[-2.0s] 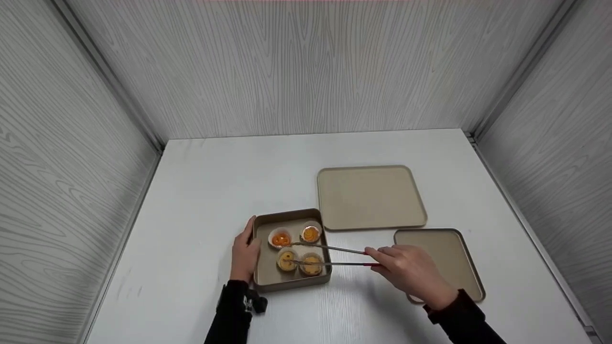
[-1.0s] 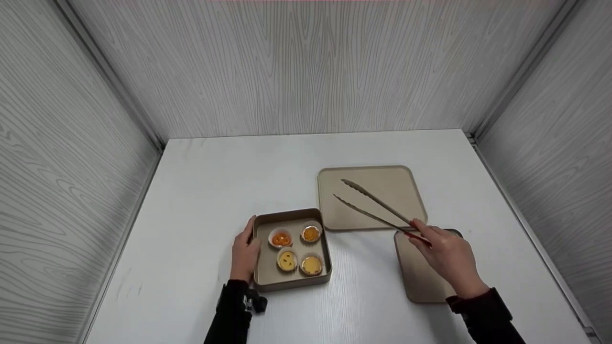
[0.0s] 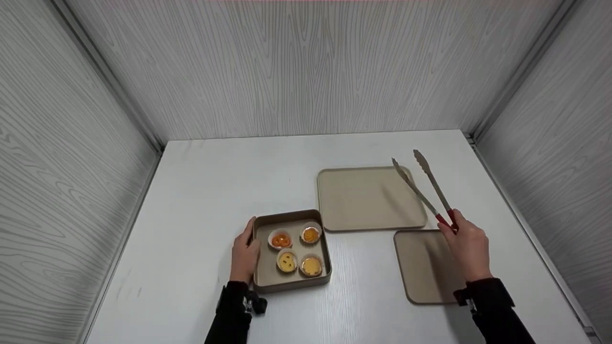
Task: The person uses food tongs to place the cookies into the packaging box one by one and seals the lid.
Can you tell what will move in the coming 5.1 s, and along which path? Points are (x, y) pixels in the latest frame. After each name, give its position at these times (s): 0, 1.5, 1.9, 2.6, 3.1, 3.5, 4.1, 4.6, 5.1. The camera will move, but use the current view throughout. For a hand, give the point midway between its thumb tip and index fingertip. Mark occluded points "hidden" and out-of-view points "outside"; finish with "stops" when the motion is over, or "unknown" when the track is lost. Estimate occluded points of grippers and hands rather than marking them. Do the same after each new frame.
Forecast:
metal tongs with red handles: (433, 200) (462, 215) (462, 215) (462, 219) (463, 221) stops
right hand: (441, 215) (466, 225) (466, 227) (465, 231) (462, 228) (462, 226) (463, 240) (464, 254) (472, 257)

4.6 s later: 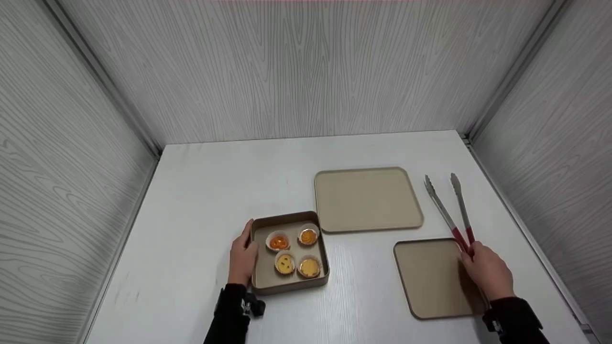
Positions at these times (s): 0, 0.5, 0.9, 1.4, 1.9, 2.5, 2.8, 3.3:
square gold tin lid: (440, 278) (440, 278) (440, 278) (439, 278) (431, 272) (427, 256) (412, 240) (377, 224)
left hand: (250, 225) (249, 225) (249, 226) (250, 225) (249, 225) (250, 222) (245, 220) (249, 211)
right hand: (461, 254) (469, 256) (468, 261) (470, 265) (463, 262) (461, 235) (449, 220) (410, 202)

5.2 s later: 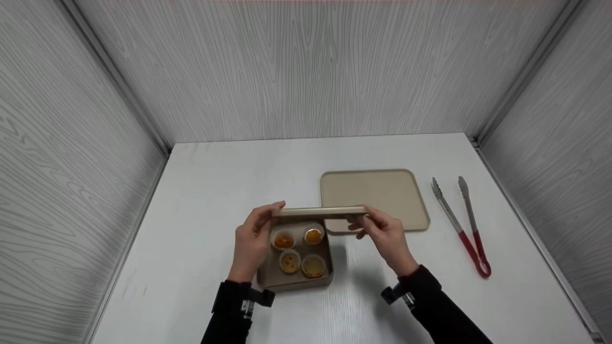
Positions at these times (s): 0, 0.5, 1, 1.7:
square gold tin lid: (318, 212) (316, 215) (305, 225) (295, 236)
left hand: (274, 209) (272, 218) (265, 211) (258, 219)
right hand: (352, 209) (350, 207) (338, 215) (327, 222)

